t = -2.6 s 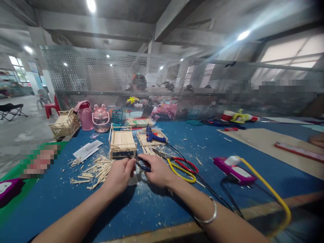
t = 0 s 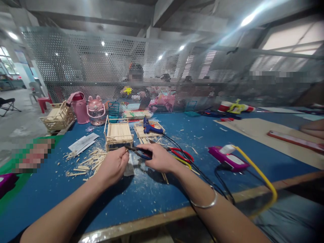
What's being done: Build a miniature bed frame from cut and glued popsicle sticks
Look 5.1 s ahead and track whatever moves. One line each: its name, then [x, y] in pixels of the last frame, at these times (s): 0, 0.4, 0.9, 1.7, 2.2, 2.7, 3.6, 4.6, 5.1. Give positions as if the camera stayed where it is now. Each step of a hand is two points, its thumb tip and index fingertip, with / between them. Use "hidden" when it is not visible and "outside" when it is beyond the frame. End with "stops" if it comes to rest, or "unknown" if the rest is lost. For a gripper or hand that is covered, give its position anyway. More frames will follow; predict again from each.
dark blue-handled cutting pliers: [140, 153] [140, 151] [139, 156] [146, 185] stops
red and yellow scissors: [180, 156] [180, 156] [180, 156] [164, 150] [167, 155] [170, 156] [163, 145] [139, 161] [139, 162]
left hand: [127, 152]/[126, 162] [129, 148]/[128, 160] [128, 146]/[128, 157] [126, 148]/[128, 156] [129, 146]/[131, 152] [129, 144]/[132, 150] [129, 145]/[132, 149] [129, 151]/[131, 159] [129, 151]/[132, 158]
right hand: [147, 161]/[134, 152] [145, 161]/[134, 156] [145, 168]/[134, 160] [167, 155]/[165, 152] [175, 158]/[165, 147] [171, 155]/[164, 151] [157, 154]/[151, 149] [131, 171]/[130, 151] [131, 170]/[130, 154]

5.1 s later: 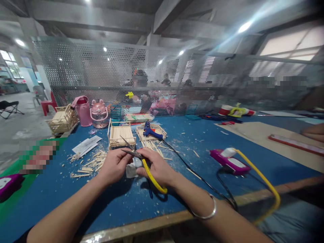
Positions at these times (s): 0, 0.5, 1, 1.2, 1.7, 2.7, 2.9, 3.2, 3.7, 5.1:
red and yellow scissors: [144, 162] [145, 162] [151, 150] [150, 153] [148, 152] [149, 152] [149, 152] [151, 151] [153, 149] [150, 157]
small wooden stick piece: [132, 154] [132, 153] [136, 152] [137, 155] [138, 155] [138, 158] [135, 153] [139, 155] [140, 156] [140, 159]
left hand: [132, 153]/[135, 160] [132, 153]/[132, 163] [136, 153]/[138, 156] [138, 158]/[142, 157] [141, 155]/[140, 156] [139, 157]/[139, 159] [137, 153]/[136, 151] [138, 155]/[139, 153] [141, 156]/[141, 158] [142, 153]/[139, 162]
right hand: [134, 172]/[133, 156] [135, 166]/[134, 160] [139, 152]/[141, 149] [137, 154]/[140, 148] [138, 154]/[139, 147] [138, 152]/[142, 146] [138, 151]/[141, 146] [139, 153]/[141, 145] [139, 156]/[144, 145] [142, 159]/[147, 171]

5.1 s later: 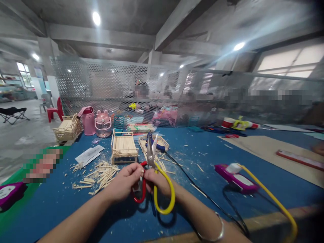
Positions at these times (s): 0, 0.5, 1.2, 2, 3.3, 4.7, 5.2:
red and yellow scissors: [152, 170] [162, 161] [160, 161] [145, 168] stops
small wooden stick piece: [143, 172] [145, 169] [133, 160] [132, 163] stops
left hand: [145, 166]/[142, 176] [147, 165]/[144, 174] [136, 157]/[136, 161] [135, 162]/[136, 160] [135, 161]/[134, 158] [135, 162]/[135, 160] [137, 162]/[136, 162]
right hand: [144, 172]/[150, 185] [157, 158]/[163, 170] [151, 174]/[147, 161] [142, 176]/[140, 164] [143, 175]/[142, 168] [146, 176]/[145, 172] [148, 177]/[147, 173]

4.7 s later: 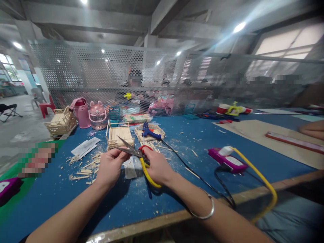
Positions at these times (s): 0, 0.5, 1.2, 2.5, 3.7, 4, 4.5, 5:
red and yellow scissors: [142, 157] [142, 157] [146, 154] [172, 159] stops
small wooden stick piece: [128, 154] [127, 153] [131, 153] [132, 153] [133, 166] [132, 167] [130, 167] hidden
left hand: [131, 150]/[131, 149] [132, 150]/[132, 151] [131, 148]/[132, 152] [135, 152]/[135, 156] [128, 169]/[130, 156] [129, 171]/[129, 151] stops
right hand: [142, 164]/[141, 160] [144, 164]/[143, 160] [137, 158]/[142, 160] [133, 148]/[132, 151] [135, 164]/[135, 169] [134, 167]/[134, 170] [131, 169]/[133, 171] [149, 159]/[150, 165]

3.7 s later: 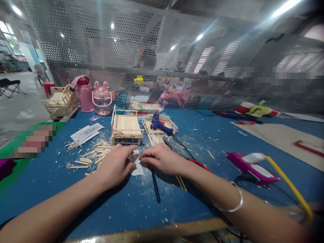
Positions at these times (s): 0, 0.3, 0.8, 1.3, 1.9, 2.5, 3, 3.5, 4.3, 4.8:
left hand: [134, 164]/[137, 149] [134, 166]/[136, 143] [135, 167]/[133, 141] [136, 168]/[134, 142] [136, 167]/[134, 142] [134, 168]/[134, 140] [135, 168]/[134, 140] [135, 168]/[134, 140] [137, 154]/[139, 155] [137, 158]/[144, 154]
right hand: [143, 160]/[142, 165] [141, 162]/[139, 165] [136, 163]/[138, 166] [160, 156]/[160, 163] [188, 156]/[186, 162] [138, 164]/[141, 166] [136, 162]/[139, 165] [135, 162]/[139, 165] [138, 156]/[139, 161] [138, 157]/[138, 161]

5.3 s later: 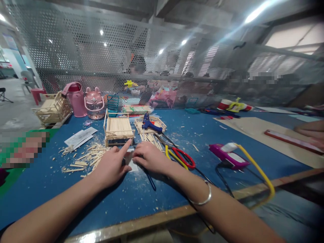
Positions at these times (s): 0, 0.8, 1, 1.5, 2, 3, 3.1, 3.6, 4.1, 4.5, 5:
small wooden stick piece: [133, 159] [131, 164] [132, 159] [132, 158] [131, 158] [130, 159] [130, 159] [141, 135] [130, 132] [128, 135] [125, 136]
left hand: [128, 165]/[129, 139] [128, 165]/[128, 140] [128, 166]/[128, 140] [132, 160]/[139, 160] [130, 156]/[132, 162] [129, 163]/[128, 140] [129, 164]/[128, 141] [117, 137]/[118, 130] [115, 137]/[117, 132] [116, 140]/[118, 126] [117, 139]/[120, 121]
right hand: [133, 159]/[133, 160] [131, 162]/[133, 164] [133, 155]/[135, 158] [132, 160]/[135, 150] [132, 157]/[130, 158] [132, 161]/[134, 164] [132, 162]/[134, 164] [143, 138]/[144, 135] [132, 137]/[131, 137] [128, 141]/[128, 137] [126, 137]/[127, 140]

